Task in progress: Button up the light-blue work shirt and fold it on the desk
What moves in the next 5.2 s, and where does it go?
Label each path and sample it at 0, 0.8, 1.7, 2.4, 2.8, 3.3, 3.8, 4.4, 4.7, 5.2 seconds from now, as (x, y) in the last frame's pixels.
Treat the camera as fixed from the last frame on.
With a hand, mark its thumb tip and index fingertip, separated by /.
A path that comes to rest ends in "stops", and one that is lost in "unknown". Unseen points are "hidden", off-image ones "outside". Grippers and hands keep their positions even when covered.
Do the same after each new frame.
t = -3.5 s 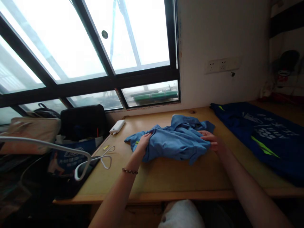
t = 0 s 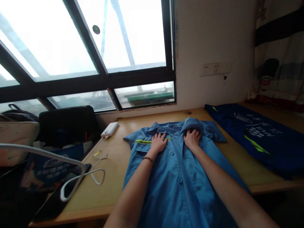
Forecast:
left hand: (168, 139)/(166, 134) (171, 139)/(172, 135) (169, 135)/(171, 131) (171, 136)/(170, 130) (169, 135)/(168, 128) (171, 136)/(171, 128) (171, 140)/(175, 138) (170, 138)/(170, 136) (170, 137)/(168, 133) (171, 138)/(169, 137)
right hand: (186, 135)/(189, 131) (190, 129)/(187, 126) (172, 143)/(173, 136) (173, 143)/(172, 140) (176, 143)/(170, 135) (174, 142)/(173, 136) (183, 129)/(184, 132) (175, 136)/(173, 135) (174, 138)/(171, 137) (174, 138)/(169, 136)

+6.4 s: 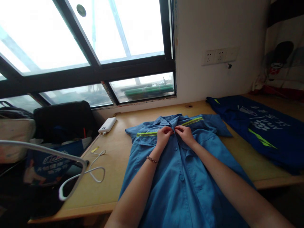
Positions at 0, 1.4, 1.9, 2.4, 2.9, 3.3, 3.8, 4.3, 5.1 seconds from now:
light-blue work shirt: (179, 165) (179, 163) (179, 163) (179, 162) (179, 161) (178, 160) (177, 157) (178, 159) (179, 161)
left hand: (173, 131)/(173, 130) (171, 129)/(168, 129) (171, 129)/(168, 130) (172, 131)/(167, 130) (172, 130)/(168, 130) (170, 128)/(167, 128) (168, 124)/(166, 124) stops
right hand: (176, 130)/(173, 129) (175, 132)/(172, 128) (174, 132)/(171, 129) (173, 133)/(171, 128) (175, 136)/(173, 133) (175, 137)/(174, 134) (175, 138)/(174, 138) (175, 141)/(174, 141) (177, 137)/(171, 135)

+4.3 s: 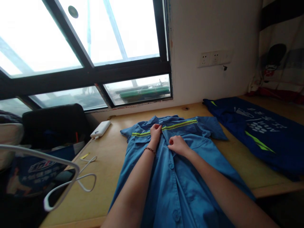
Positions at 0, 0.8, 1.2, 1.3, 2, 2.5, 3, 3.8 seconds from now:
left hand: (162, 125)/(160, 126) (162, 126)/(162, 126) (170, 143)/(173, 141) (171, 145)/(174, 145) (169, 148)/(166, 149) (169, 140)/(167, 141) (167, 140)/(166, 140) (168, 140)/(164, 142)
right hand: (170, 146)/(169, 145) (172, 142)/(166, 140) (175, 138)/(170, 135) (174, 138)/(170, 136) (170, 144)/(170, 148) (173, 139)/(171, 140) (173, 137)/(170, 140) (167, 143)/(169, 142)

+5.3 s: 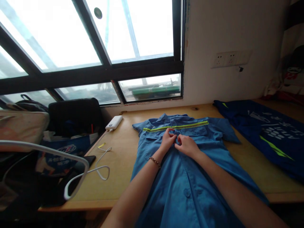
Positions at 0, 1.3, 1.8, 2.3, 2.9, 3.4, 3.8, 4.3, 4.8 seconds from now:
left hand: (177, 136)/(175, 131) (177, 129)/(177, 124) (179, 135)/(177, 127) (177, 134)/(176, 127) (185, 146)/(185, 142) (181, 149)/(178, 151) (181, 148)/(180, 147) (183, 144)/(178, 143) (183, 146)/(177, 145)
right hand: (177, 143)/(179, 143) (182, 140)/(182, 140) (182, 147)/(186, 147) (181, 149)/(184, 149) (190, 131)/(191, 133) (183, 139)/(183, 143) (181, 142)/(180, 145) (184, 142)/(183, 144) (181, 142)/(180, 144)

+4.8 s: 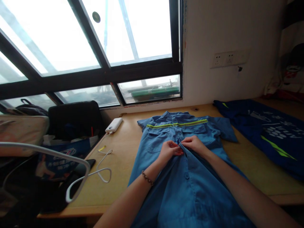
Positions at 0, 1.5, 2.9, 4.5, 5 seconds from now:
left hand: (183, 147)/(178, 147) (182, 148)/(178, 144) (178, 133)/(177, 129) (180, 151)/(178, 149) (182, 143)/(178, 143)

